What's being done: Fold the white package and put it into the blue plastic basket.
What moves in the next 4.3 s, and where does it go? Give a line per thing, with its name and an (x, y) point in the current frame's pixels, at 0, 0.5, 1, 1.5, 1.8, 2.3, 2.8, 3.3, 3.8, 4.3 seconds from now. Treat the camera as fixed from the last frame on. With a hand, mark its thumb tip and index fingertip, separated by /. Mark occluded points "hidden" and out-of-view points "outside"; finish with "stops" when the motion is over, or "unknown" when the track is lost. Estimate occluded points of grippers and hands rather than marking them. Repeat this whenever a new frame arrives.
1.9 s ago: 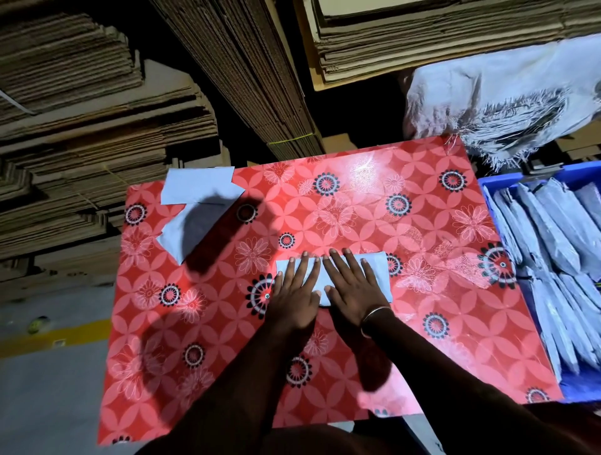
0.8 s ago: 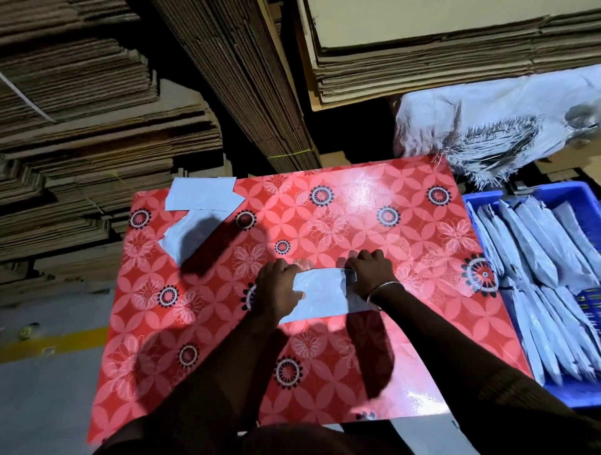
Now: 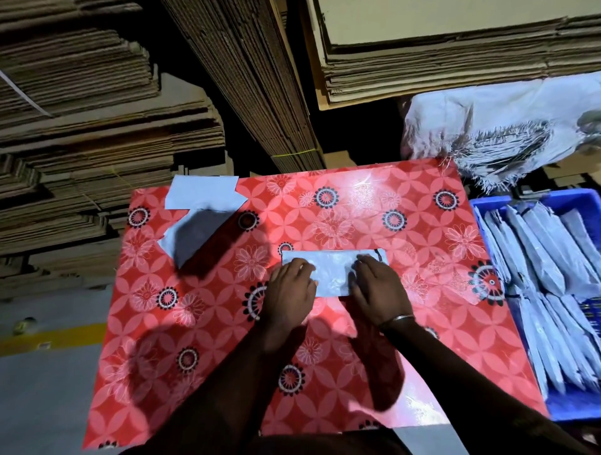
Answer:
white package with black stripe: (333, 273) (335, 270) (337, 271) (337, 273) (336, 272) (338, 275) (350, 280) (349, 305) (394, 329) (424, 355)
left hand: (312, 281)/(312, 272) (319, 280)/(318, 251) (318, 279)/(318, 250) (304, 283)/(291, 255) (297, 292)/(283, 258) (291, 300)/(279, 261) (332, 284)/(321, 245) (333, 297)/(323, 287) (382, 320)/(363, 298) (400, 323)/(392, 334)
right hand: (357, 282)/(358, 268) (327, 278)/(327, 254) (327, 276)/(327, 250) (352, 284)/(369, 253) (359, 287)/(378, 254) (380, 286)/(390, 255) (362, 306)/(359, 295) (362, 308)/(361, 299) (393, 313)/(391, 298) (422, 337)/(423, 325)

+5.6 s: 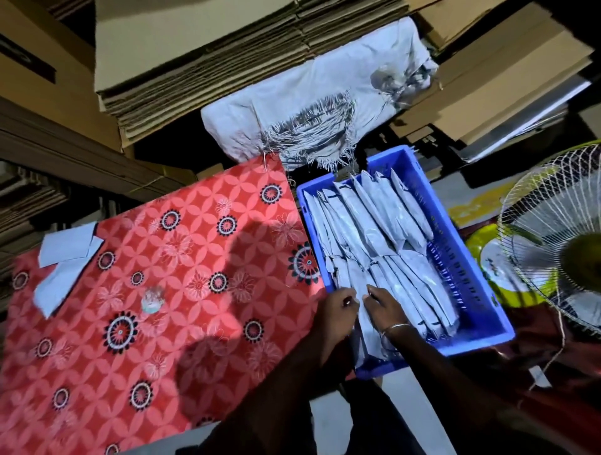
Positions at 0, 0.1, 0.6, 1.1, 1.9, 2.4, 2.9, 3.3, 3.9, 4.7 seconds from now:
white package with black stripe: (362, 308) (363, 308) (367, 311) (367, 312) (326, 352) hidden hidden hidden hidden hidden
white package with black stripe: (65, 278) (65, 278) (65, 278) (65, 278) (65, 278) (65, 278) (65, 278) (62, 278) (81, 276) (170, 321)
left hand: (358, 302)/(361, 300) (355, 307)/(357, 310) (368, 280)/(365, 292) (362, 283)/(362, 297) (150, 382)/(169, 382) (57, 404)/(78, 402) (30, 383)/(46, 373) (24, 321)/(30, 305) (32, 319)/(42, 306) (112, 370)/(115, 357)
right hand: (364, 298)/(367, 290) (365, 298)/(368, 289) (369, 339)/(370, 301) (360, 329)/(365, 309) (196, 380)/(179, 357) (108, 389)/(99, 365) (76, 350)/(79, 331) (15, 308)/(30, 288) (35, 312)/(57, 291) (135, 372)/(136, 347)

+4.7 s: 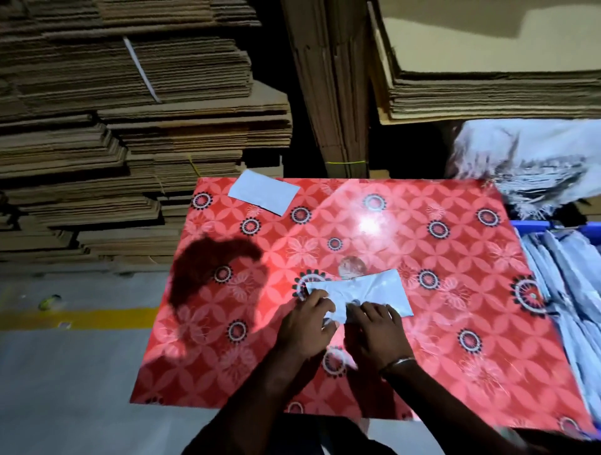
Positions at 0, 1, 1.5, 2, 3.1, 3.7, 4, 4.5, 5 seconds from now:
white package with black stripe: (359, 297) (385, 306) (382, 306) (380, 307) (382, 309) (375, 310) (376, 307) (373, 312) (383, 328)
left hand: (333, 324)/(332, 312) (369, 316)/(367, 287) (370, 317)/(367, 291) (375, 319)/(364, 295) (366, 298)/(356, 273) (361, 302)/(342, 274) (349, 306)/(334, 279) (347, 318)/(335, 286) (361, 329)/(357, 284)
right hand: (352, 336)/(351, 311) (386, 308)/(378, 286) (380, 317)/(372, 292) (379, 321)/(373, 297) (376, 295)/(376, 272) (399, 296)/(406, 270) (418, 296)/(424, 271) (416, 308)/(414, 290) (427, 322)/(424, 314)

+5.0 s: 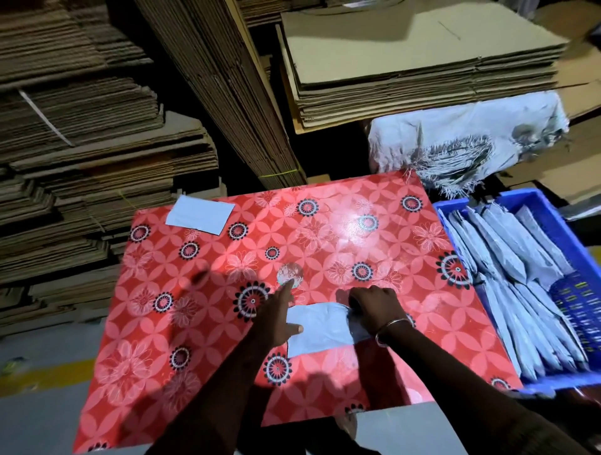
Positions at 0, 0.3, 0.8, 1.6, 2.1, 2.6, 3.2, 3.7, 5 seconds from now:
white package with black stripe: (330, 326) (323, 275) (329, 290) (332, 292) (332, 293) (331, 292) (337, 294) (350, 325) (542, 321)
left hand: (300, 332)/(292, 288) (291, 288)/(293, 277) (304, 311)/(300, 292) (310, 285)/(299, 263) (309, 287)/(299, 263) (313, 296)/(288, 269) (316, 307)/(301, 265) (338, 341)/(331, 325) (536, 324)/(528, 320)
right hand: (357, 312)/(355, 306) (357, 277)/(358, 272) (354, 310)/(355, 306) (320, 287)/(322, 263) (321, 286)/(321, 263) (338, 291)/(347, 262) (369, 303)/(371, 285) (356, 314)/(355, 312) (530, 316)/(520, 308)

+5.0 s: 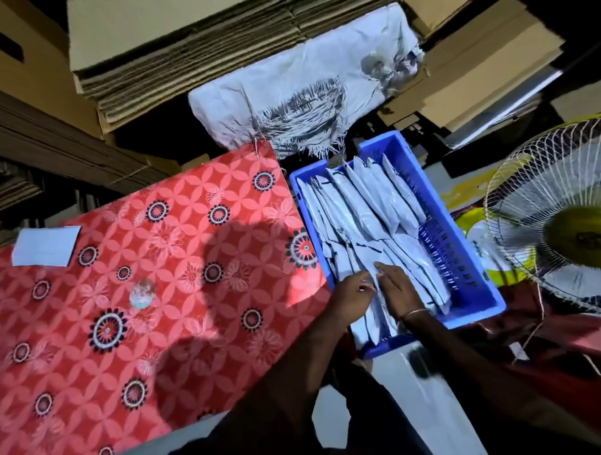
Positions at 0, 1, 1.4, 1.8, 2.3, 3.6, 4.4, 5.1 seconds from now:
white package with black stripe: (380, 286) (379, 287) (381, 285) (380, 291) (361, 298) hidden hidden hidden
small white package: (46, 246) (46, 246) (46, 246) (46, 246) (46, 246) (46, 246) (145, 290) (159, 286)
left hand: (370, 293)/(370, 287) (370, 242)/(359, 235) (370, 245)/(365, 240) (349, 254)/(345, 251) (209, 308)/(216, 300) (27, 326)/(35, 317) (114, 316)/(115, 287) (123, 308)/(125, 280)
right hand: (379, 279)/(374, 270) (368, 304)/(367, 278) (380, 300)/(377, 281) (366, 269)/(359, 261) (248, 292)/(242, 287) (64, 296)/(67, 272) (136, 300)/(138, 282) (130, 302)/(138, 274)

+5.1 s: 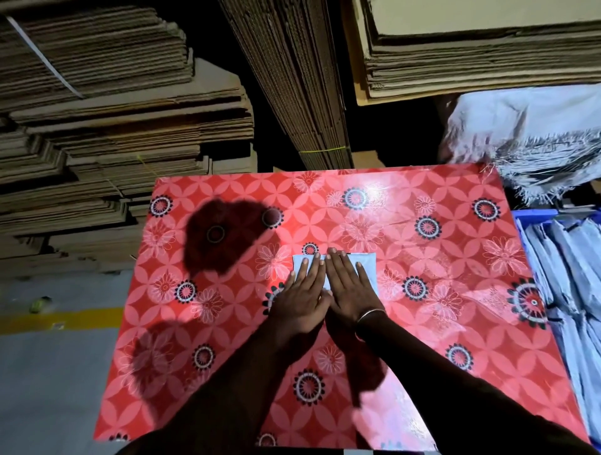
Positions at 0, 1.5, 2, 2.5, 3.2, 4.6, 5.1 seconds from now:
small white package: (335, 277) (335, 279) (333, 287) (347, 289) (350, 291) (348, 288) (356, 292)
left hand: (326, 293)/(322, 261) (316, 313)/(315, 294) (313, 288)/(308, 264) (326, 327)/(323, 310) (328, 278)/(314, 253) (309, 299)/(299, 275) (339, 304)/(331, 277)
right hand: (327, 287)/(330, 258) (361, 298)/(377, 265) (358, 293)/(355, 265) (361, 316)/(366, 305) (340, 278)/(343, 252) (386, 284)/(395, 257) (364, 323)/(367, 313)

